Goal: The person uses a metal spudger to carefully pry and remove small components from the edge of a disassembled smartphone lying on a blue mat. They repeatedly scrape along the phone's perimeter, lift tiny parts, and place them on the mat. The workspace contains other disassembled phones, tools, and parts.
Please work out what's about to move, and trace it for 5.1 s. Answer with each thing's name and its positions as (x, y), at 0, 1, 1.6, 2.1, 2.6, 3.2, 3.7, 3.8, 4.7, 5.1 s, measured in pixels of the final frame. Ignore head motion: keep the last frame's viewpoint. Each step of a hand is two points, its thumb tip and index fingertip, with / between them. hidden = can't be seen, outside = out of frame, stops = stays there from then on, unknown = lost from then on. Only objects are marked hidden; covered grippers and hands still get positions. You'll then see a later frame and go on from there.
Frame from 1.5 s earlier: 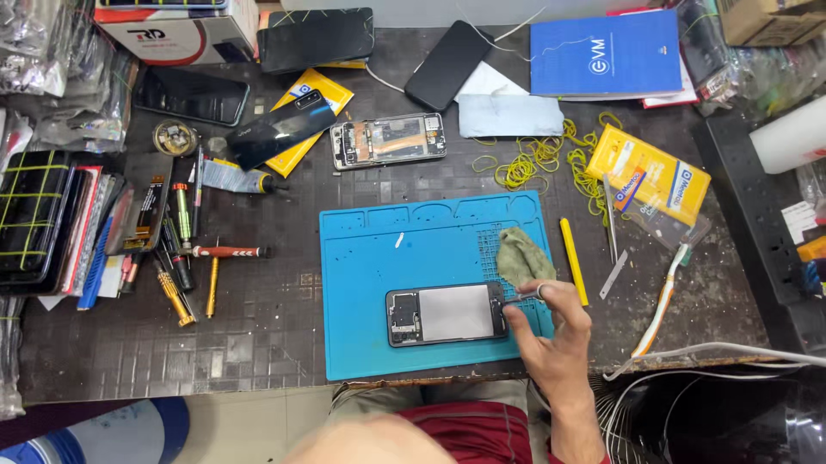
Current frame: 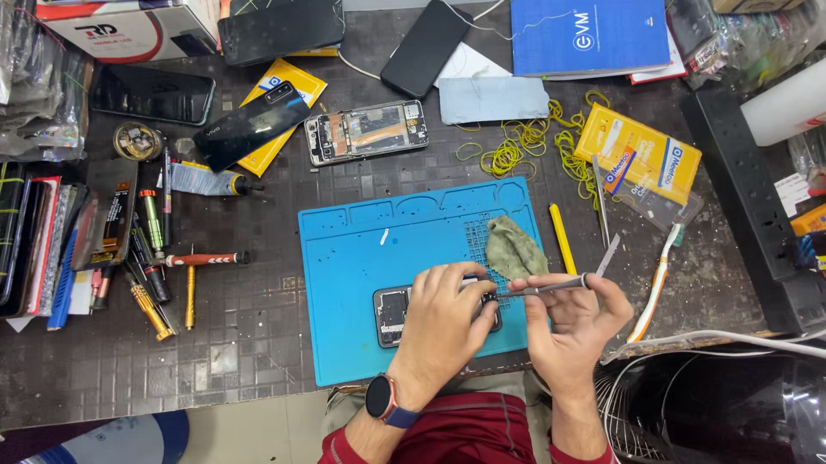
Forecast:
silver precision screwdriver: (542, 289) (538, 298) (531, 307) (518, 306) (521, 302) (526, 295) stops
left hand: (491, 308)/(490, 291) (361, 241)/(358, 232) (358, 241)/(353, 233) stops
right hand: (528, 298)/(584, 275) (520, 308)/(572, 290) (512, 313)/(556, 300) (511, 314)/(541, 295) (513, 316)/(546, 294) (516, 306)/(552, 282) (519, 310)/(560, 288) stops

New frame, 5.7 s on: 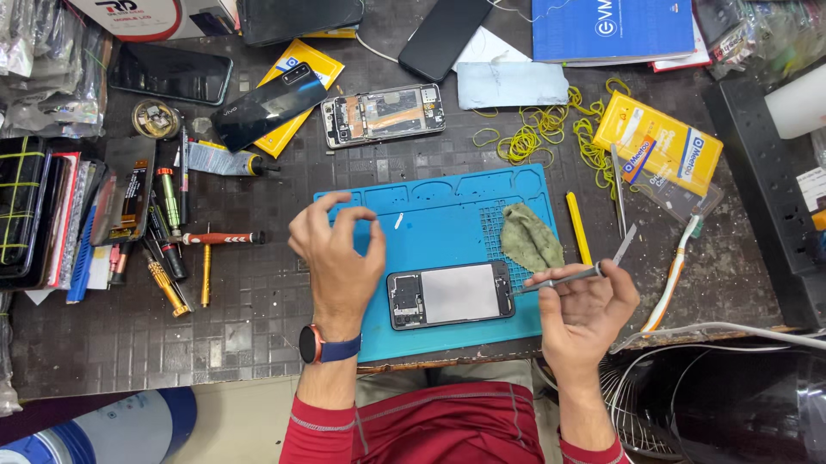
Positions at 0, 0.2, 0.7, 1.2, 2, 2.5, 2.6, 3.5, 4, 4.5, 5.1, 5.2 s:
silver precision screwdriver: (558, 280) (557, 274) (510, 260) (559, 303) (531, 321) (529, 326) (531, 322) (543, 324) (534, 314) (528, 308) stops
left hand: (381, 228)/(376, 222) (431, 264)/(427, 253) (446, 283)/(442, 282) (379, 235)/(372, 239) (403, 241)/(386, 240) (409, 248)/(395, 247) (408, 248)/(395, 247) (501, 322)/(520, 299) (517, 323)/(521, 314) (510, 317)/(518, 314) (517, 319)/(517, 307) (517, 318)/(517, 308)
right hand: (543, 288)/(604, 261) (542, 279)/(607, 251) (504, 267)/(564, 234) (541, 307)/(603, 287) (518, 324)/(550, 317) (515, 335)/(555, 321) (516, 329)/(563, 317) (524, 315)/(553, 307) (528, 313)/(544, 305) (534, 301)/(539, 290) (526, 307)/(536, 278) (518, 309)/(552, 287)

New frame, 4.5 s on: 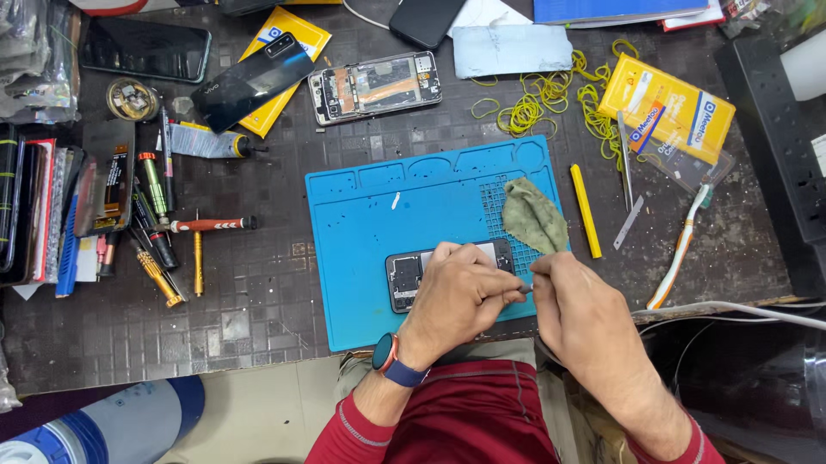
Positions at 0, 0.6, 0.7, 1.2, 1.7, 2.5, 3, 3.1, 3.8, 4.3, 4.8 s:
silver precision screwdriver: (530, 289) (530, 283) (532, 284) (539, 294) (526, 299) (536, 301) (538, 288) (536, 290) (534, 299) (535, 295) (559, 282)
left hand: (512, 297)/(521, 294) (519, 299)/(519, 287) (520, 298)/(520, 288) (481, 295)/(518, 265) (494, 299)/(519, 282) (476, 293)/(517, 277) (517, 298)/(530, 278) (517, 296)/(528, 282) (516, 297)/(521, 287) (479, 280)/(507, 249) (469, 276)/(504, 252)
right hand: (537, 281)/(542, 270) (529, 287)/(540, 257) (521, 289)/(557, 267) (519, 303)/(562, 289) (517, 301)/(542, 289) (522, 302)/(556, 298) (526, 300)/(564, 281) (526, 301)/(561, 284) (529, 300)/(556, 286) (517, 299)/(561, 286) (543, 289)/(602, 272)

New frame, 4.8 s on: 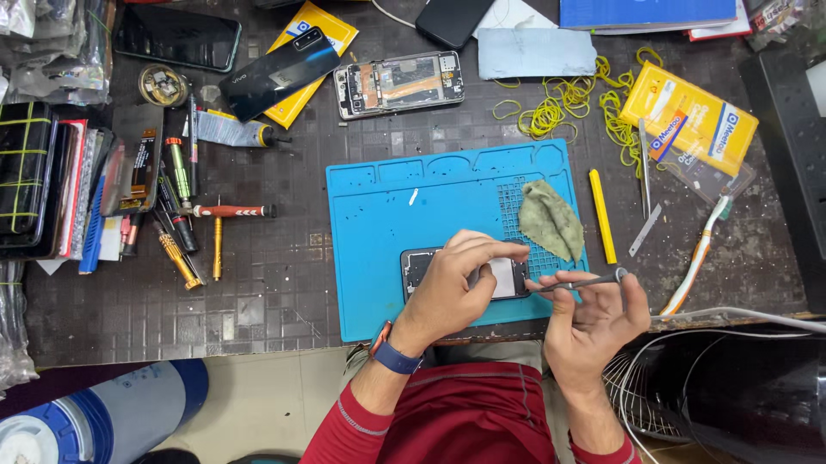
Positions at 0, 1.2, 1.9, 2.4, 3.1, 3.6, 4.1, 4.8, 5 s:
silver precision screwdriver: (576, 282) (550, 292) stops
left hand: (486, 272)/(523, 249) (534, 305)/(543, 288) (532, 291)/(557, 282) (534, 291)/(558, 284) (545, 304)/(552, 288) (544, 300)/(555, 286) (547, 304)/(551, 282) (548, 308)/(550, 278) (545, 301)/(558, 287)
right hand: (559, 288)/(621, 273) (562, 285)/(575, 288) (559, 288)/(562, 283) (559, 289)/(560, 287) (569, 302)/(561, 294) (565, 292)/(559, 280) (565, 288)/(563, 281) (557, 290)/(553, 279) (561, 290)/(556, 278)

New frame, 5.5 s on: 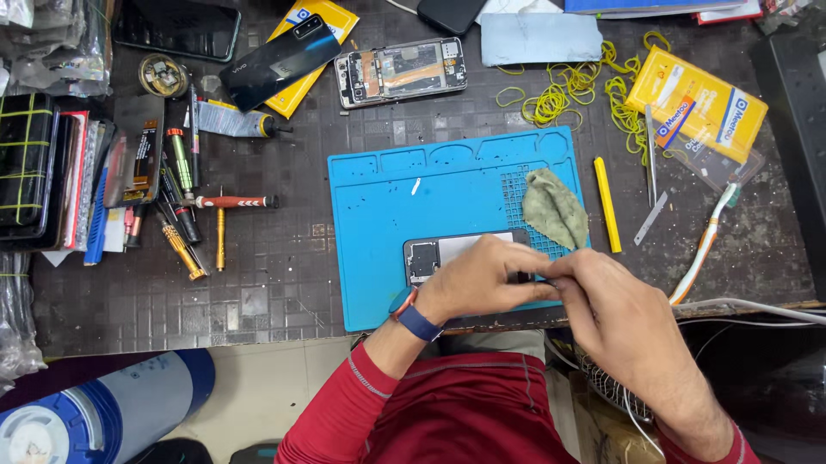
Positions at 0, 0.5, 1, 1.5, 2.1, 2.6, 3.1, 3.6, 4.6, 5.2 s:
silver precision screwdriver: (556, 284) (556, 284) (563, 278) (562, 278) (569, 282) (594, 270) (624, 252) (630, 249) (583, 287) (580, 288)
left hand: (550, 297)/(561, 271) (554, 298)/(555, 269) (551, 291)/(554, 265) (555, 294)/(566, 258) (522, 270)/(560, 237) (514, 272)/(559, 245) (543, 260)/(554, 248) (547, 260)/(552, 247) (385, 178)/(376, 168) (506, 233)/(514, 214)
right hand: (562, 283)/(559, 272) (563, 283)/(562, 271) (557, 286)/(567, 276) (558, 287)/(564, 257) (567, 284)/(580, 264) (599, 275)/(636, 249) (637, 250)/(679, 243) (623, 246)/(630, 238) (554, 288)/(593, 261) (549, 291)/(585, 265)

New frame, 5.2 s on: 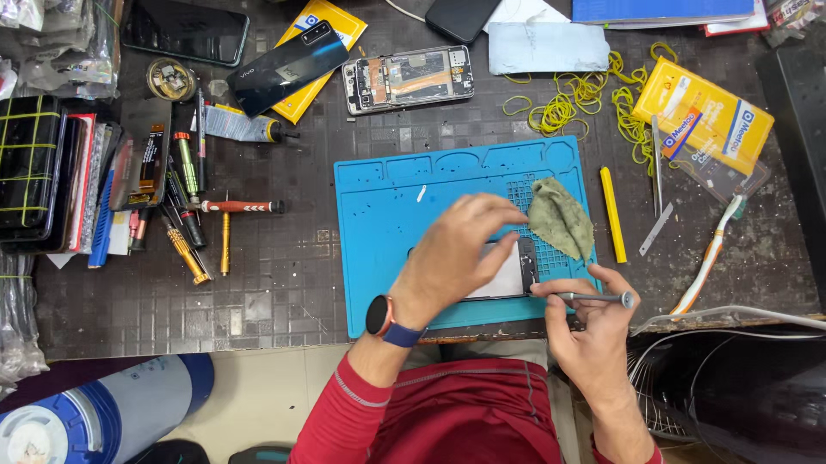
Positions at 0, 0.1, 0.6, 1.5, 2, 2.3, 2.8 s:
silver precision screwdriver: (585, 296) (585, 295) (569, 304) (570, 290) (574, 304) (573, 306) (565, 295)
left hand: (513, 240)/(520, 222) (526, 249)/(538, 236) (549, 279)/(567, 270) (555, 306)/(573, 292) (554, 308)/(569, 299) (553, 310)/(565, 296) (548, 303)/(570, 288)
right hand: (553, 298)/(591, 273) (552, 298)/(587, 274) (543, 302)/(552, 290) (571, 313)/(600, 285) (571, 302)/(584, 287) (574, 303)/(577, 293) (576, 297)/(577, 281)

